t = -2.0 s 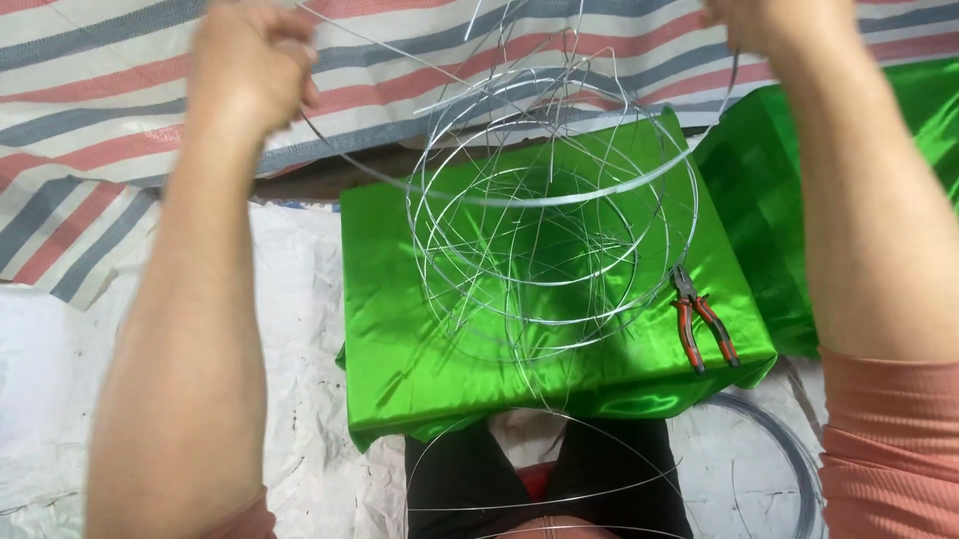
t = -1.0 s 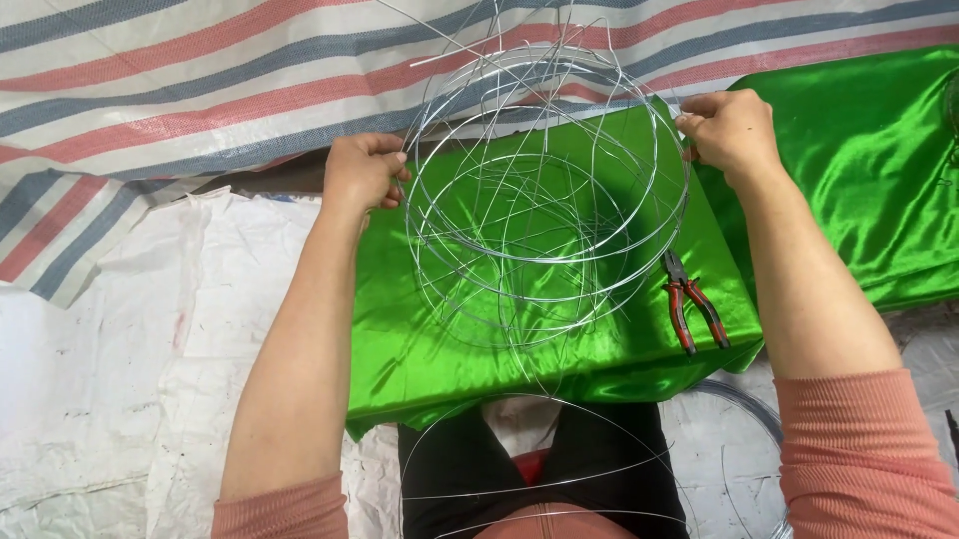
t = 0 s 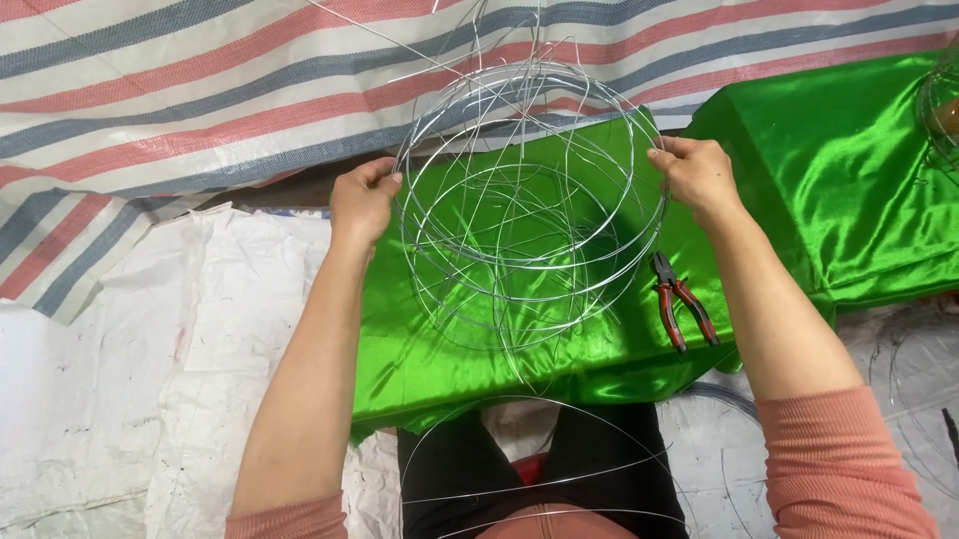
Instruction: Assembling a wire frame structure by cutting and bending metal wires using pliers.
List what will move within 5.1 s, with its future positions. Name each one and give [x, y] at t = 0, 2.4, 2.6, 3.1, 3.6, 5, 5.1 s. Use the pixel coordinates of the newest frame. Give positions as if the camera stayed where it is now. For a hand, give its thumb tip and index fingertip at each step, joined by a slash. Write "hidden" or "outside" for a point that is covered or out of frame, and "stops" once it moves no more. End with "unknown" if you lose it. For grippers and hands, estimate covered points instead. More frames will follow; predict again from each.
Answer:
long curved silver wire: [529, 265] [489, 256] [465, 472] [465, 490] [449, 494] [409, 375] [411, 373]
left hand: [398, 180]/[393, 167] outside [112, 305]/[115, 290] [306, 467]/[314, 451] [281, 468]/[269, 445] [319, 344]/[322, 330] [325, 341]/[317, 332]
right hand: [655, 157]/[659, 146] outside [783, 359]/[774, 375] [655, 431]/[641, 417] [601, 460]/[588, 452] [587, 446]/[573, 432] [586, 447]/[572, 431]

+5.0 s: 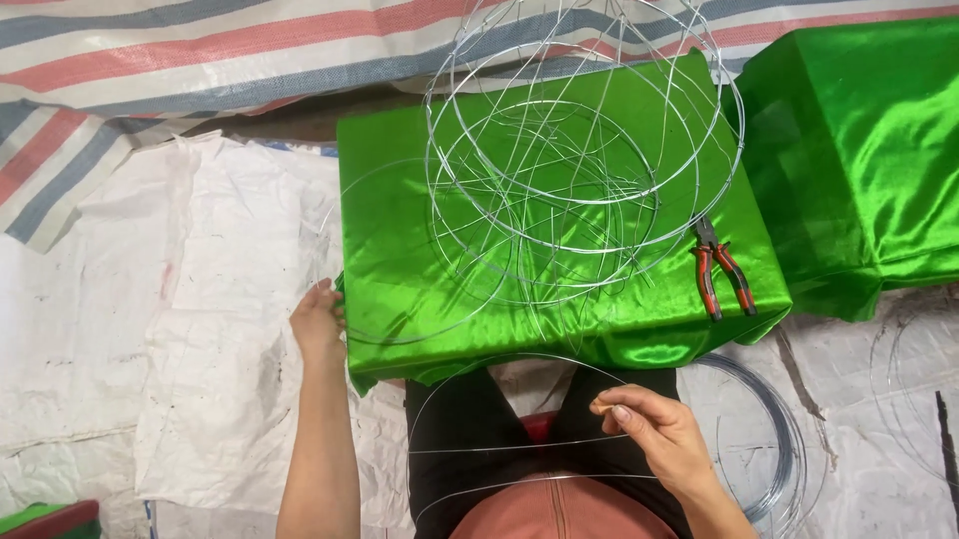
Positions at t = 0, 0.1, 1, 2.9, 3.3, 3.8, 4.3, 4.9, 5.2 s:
long curved silver wire: [427, 332] [428, 330] [426, 328] [271, 412] [292, 357] [391, 342] [447, 356] [470, 356] [502, 363]
left hand: [327, 294]/[329, 279] [332, 290]/[322, 280] [374, 315]/[358, 292] [72, 530]/[85, 526] [200, 496]/[187, 476] [275, 473]/[276, 455] [335, 452]/[340, 433] [362, 454]/[364, 431] [374, 457]/[390, 438]
right hand: [617, 416]/[602, 401] [616, 416]/[600, 399] [601, 381]/[587, 367] [700, 287]/[720, 259] [596, 401]/[582, 354] [547, 333]/[543, 316] [578, 352]/[579, 344] [596, 366]/[599, 363] [628, 358]/[666, 352]

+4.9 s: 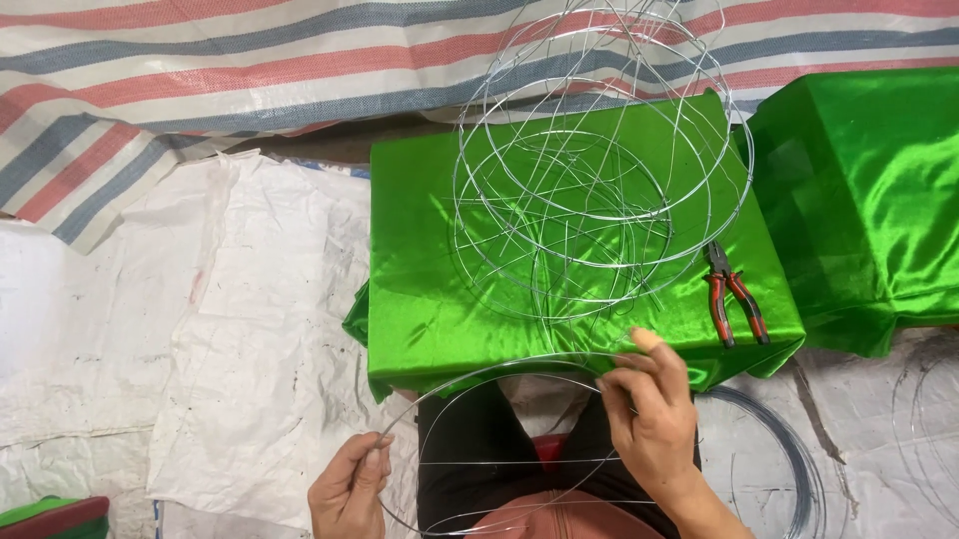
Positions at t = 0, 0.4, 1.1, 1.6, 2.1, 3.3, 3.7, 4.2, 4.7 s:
long curved silver wire: [487, 367] [517, 374] [503, 429] [587, 419] [577, 392] [215, 101] [235, 90] [233, 76] [289, 111]
left hand: [377, 459]/[380, 437] [390, 461]/[405, 444] [396, 464]/[409, 447] [436, 477]/[450, 472] [433, 431]/[443, 421] [194, 516]/[175, 510] [216, 500]/[191, 500] [213, 479]/[208, 457] [251, 450]/[243, 435]
right hand: [609, 381]/[612, 377] [640, 376]/[677, 368] [647, 463]/[610, 434] [696, 413]/[842, 453] [690, 457]/[838, 429] [510, 347]/[481, 342] [527, 381]/[510, 364] [564, 400]/[544, 377] [578, 358]/[544, 352]

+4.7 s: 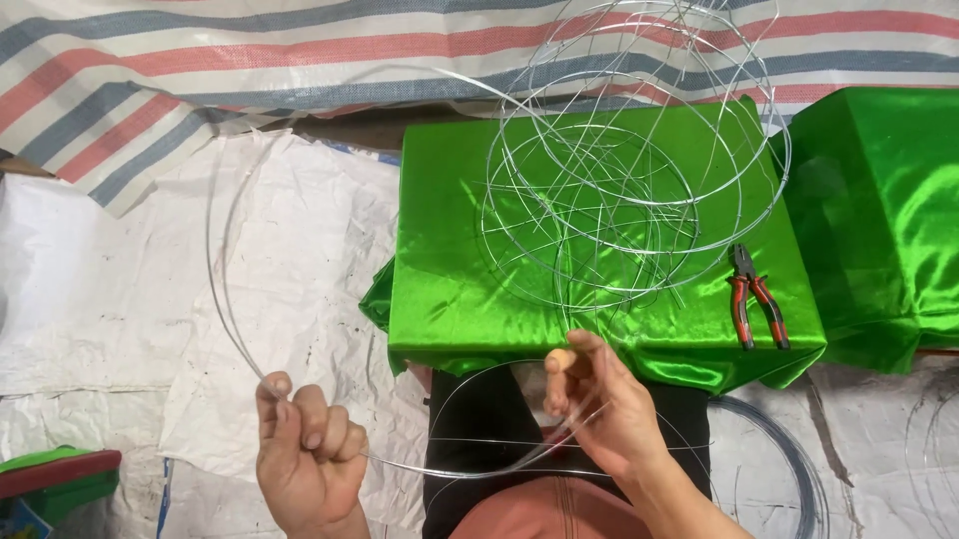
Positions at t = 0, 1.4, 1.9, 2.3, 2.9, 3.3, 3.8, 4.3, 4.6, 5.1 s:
long curved silver wire: [352, 82] [614, 405] [625, 445] [576, 434] [561, 407] [556, 453] [553, 454] [555, 472] [609, 435] [609, 435]
bunch of cut wire strands: [554, 445] [554, 445] [554, 445] [554, 445] [554, 445] [556, 459] [552, 457] [555, 473] [609, 435] [609, 435]
left hand: [287, 403]/[280, 387] [229, 376]/[252, 373] [300, 435]/[313, 425] [307, 460]/[313, 449] [451, 431]/[431, 388] [492, 515]/[489, 471] [471, 486]/[477, 474] [484, 514]/[479, 474] [503, 441]/[506, 404] [520, 496]/[519, 463]

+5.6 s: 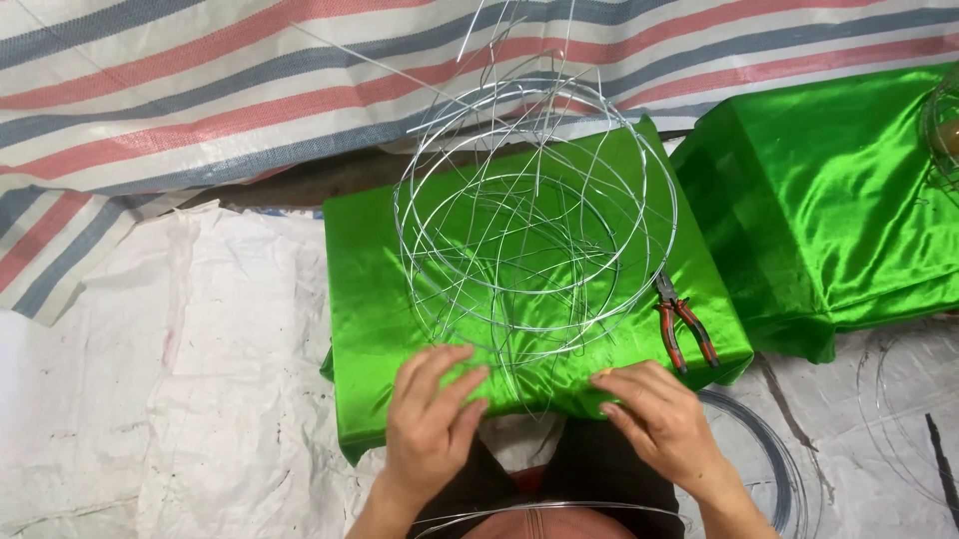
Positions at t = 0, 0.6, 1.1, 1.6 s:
round wire cage frame: [532, 214] [532, 214] [537, 225] [542, 239]
left hand: [487, 395]/[487, 370] [499, 342]/[495, 313] [481, 319]/[436, 276] [429, 271]/[423, 238]
right hand: [600, 407]/[591, 380] [659, 327]/[664, 295] [658, 230]/[647, 224] [655, 283]/[641, 281]

